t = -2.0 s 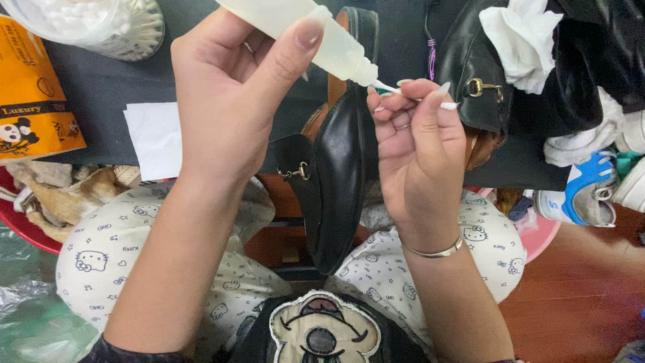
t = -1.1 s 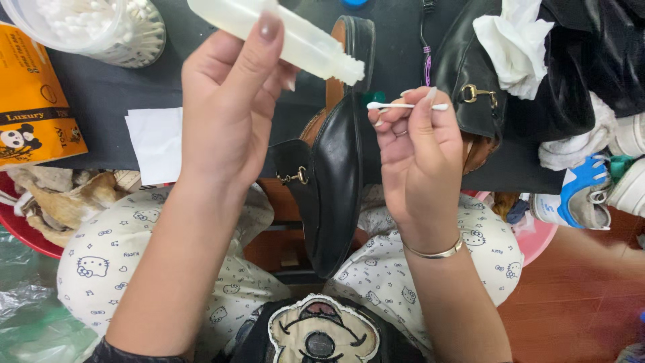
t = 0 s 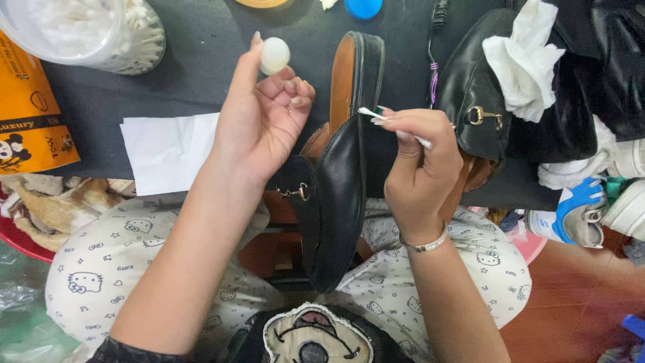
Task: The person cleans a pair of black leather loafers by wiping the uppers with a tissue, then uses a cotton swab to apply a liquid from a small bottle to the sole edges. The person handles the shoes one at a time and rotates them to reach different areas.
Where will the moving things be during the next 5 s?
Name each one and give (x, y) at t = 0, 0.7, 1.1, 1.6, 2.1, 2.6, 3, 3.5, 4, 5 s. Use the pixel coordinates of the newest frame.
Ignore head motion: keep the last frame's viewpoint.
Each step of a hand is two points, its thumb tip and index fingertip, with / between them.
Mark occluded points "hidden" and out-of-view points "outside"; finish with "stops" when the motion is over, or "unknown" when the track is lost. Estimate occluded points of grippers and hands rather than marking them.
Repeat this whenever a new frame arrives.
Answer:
small translucent squeeze bottle: (273, 55) (271, 50) (266, 51) (292, 20) stops
white cotton swab: (396, 127) (385, 124) (376, 124) (375, 126) (377, 123) (413, 114) (405, 109) (424, 103) (378, 86) (378, 86)
tiny white tissue scrap: hidden hidden hidden hidden hidden hidden (310, 100) (318, 101) (326, 103) (352, 121)
left hand: (252, 39)/(286, 71) (247, 38)/(283, 76) (240, 51)/(276, 81) (238, 61)/(279, 85) (254, 78)/(281, 84) (290, 82)/(302, 70) (313, 102)/(313, 65) (315, 105)/(308, 89) (316, 100)/(322, 89) (337, 122)/(328, 60)
right hand: (397, 124)/(392, 123) (391, 127)/(381, 128) (385, 133)/(372, 130) (386, 140)/(373, 132) (387, 136)/(376, 131) (421, 116)/(414, 118) (409, 113)/(402, 110) (425, 110)/(418, 104) (419, 112)/(412, 79) (361, 135)/(372, 123)

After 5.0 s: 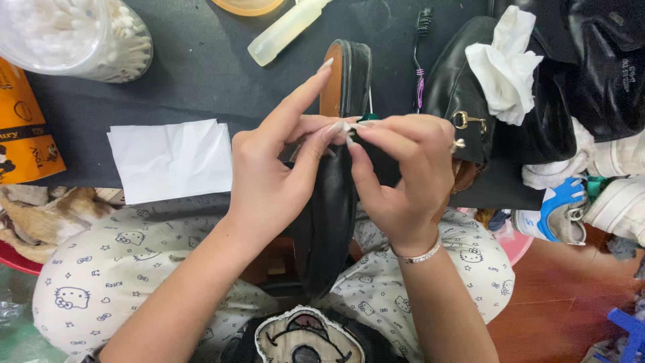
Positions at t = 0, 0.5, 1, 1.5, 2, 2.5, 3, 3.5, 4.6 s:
black leather backless loafer: (331, 186) (331, 186) (333, 182) (325, 182) (316, 186) (317, 186) (317, 187) (314, 187) (315, 198)
tiny white tissue scrap: (346, 127) (353, 120) (365, 115) (356, 124) (347, 140) (345, 142) (343, 141) (340, 141) (332, 146)
left hand: (331, 127)/(322, 67) (337, 129)/(324, 67) (341, 151)/(329, 132) (322, 155)/(319, 136) (319, 170)/(319, 148) (319, 169)/(320, 147) (317, 169)/(318, 148) (317, 169)/(317, 148) (313, 171)/(313, 153)
right hand: (354, 140)/(365, 129) (358, 139)/(357, 130) (374, 124)/(378, 121) (369, 136)/(369, 125) (360, 153)/(356, 139) (356, 155)/(351, 141) (358, 158)/(348, 138) (357, 152)/(347, 138) (375, 110)/(386, 109)

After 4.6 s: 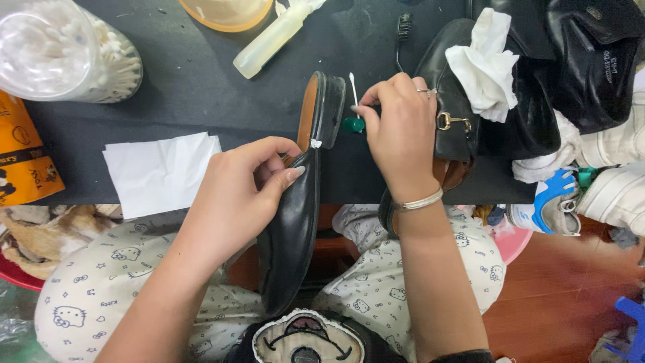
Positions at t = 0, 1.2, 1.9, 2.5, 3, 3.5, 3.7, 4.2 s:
white cotton swab: (355, 96) (373, 96) stops
white cotton swab: hidden hidden hidden (350, 57) (381, 140) (340, 163) (338, 164) (367, 160)
black leather backless loafer: (296, 200) (298, 207) (297, 237) (282, 229) (311, 209) (306, 194) (305, 197) (307, 190)
left hand: (295, 173)/(295, 156) (300, 176)/(296, 163) (305, 195)/(301, 177) (279, 195)/(274, 180) (300, 202)/(297, 168) (317, 210)/(284, 156) (320, 208)/(276, 147) (321, 209)/(280, 150)
right hand: (358, 109)/(368, 108) (381, 117)/(379, 97) (95, 89)/(96, 73) (402, 86)/(403, 86) (391, 178)/(401, 180) (350, 196)/(347, 187) (361, 193)/(350, 189) (383, 182)/(373, 168)

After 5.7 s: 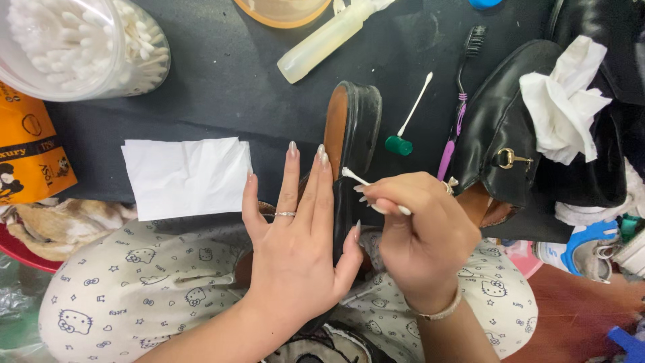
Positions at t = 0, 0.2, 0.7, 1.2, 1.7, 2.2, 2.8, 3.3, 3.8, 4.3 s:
white cotton swab: (376, 191) (402, 190) (386, 181) (382, 183) (379, 186) (382, 183) (389, 188) (369, 185) (385, 178) (365, 187)
right hand: (383, 188)/(382, 185) (414, 189)/(403, 182) (400, 177)/(385, 181) (395, 176)/(384, 184) (387, 183)/(383, 181) (391, 176)/(384, 179) (395, 188)/(393, 185) (363, 174)/(367, 180) (382, 167)/(386, 167) (340, 180)/(362, 169)

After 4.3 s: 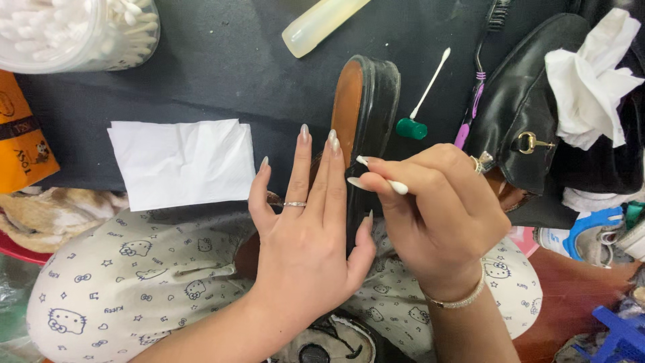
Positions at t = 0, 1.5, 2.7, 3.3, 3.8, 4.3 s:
white cotton swab: (382, 174) (381, 173) (374, 174) (403, 170) (387, 172) (418, 171)
right hand: (354, 167)/(379, 155) (356, 162)/(381, 160) (363, 155)/(373, 158) (402, 160)/(395, 159) (378, 158)/(382, 160) (412, 157)/(416, 161)

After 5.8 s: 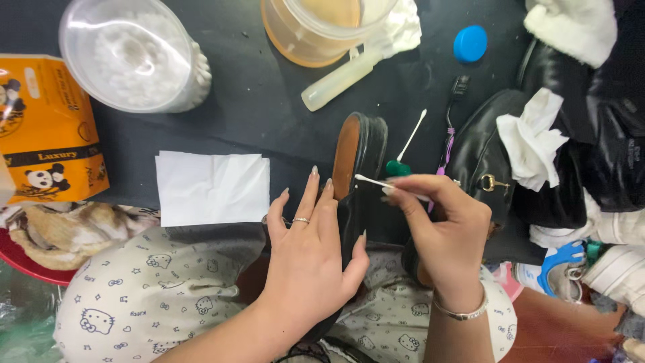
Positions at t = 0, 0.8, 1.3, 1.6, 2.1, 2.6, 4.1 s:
small translucent squeeze bottle: (343, 79) (343, 79) (343, 79) (345, 81) (333, 81) (341, 120) (340, 104)
white cotton swab: (393, 188) (434, 162) (444, 170) (431, 184) (442, 179) (472, 147) (455, 163)
black leather backless loafer: (349, 217) (344, 215) (343, 211) (329, 215) stops
crumpled white tissue: (397, 29) (397, 29) (397, 29) (397, 29) (406, 50) (416, 99) (455, 77)
left hand: (360, 241)/(330, 195) (353, 232)/(329, 196) (367, 209)/(340, 161) (318, 130)/(323, 83) (299, 118)/(297, 79) (313, 130)/(316, 104) (371, 108)/(313, 13)
right hand: (394, 191)/(397, 179) (434, 174)/(427, 170) (446, 174)/(430, 174) (434, 183)/(413, 186) (444, 181)/(422, 184) (468, 150)/(453, 156) (451, 165)/(437, 170)

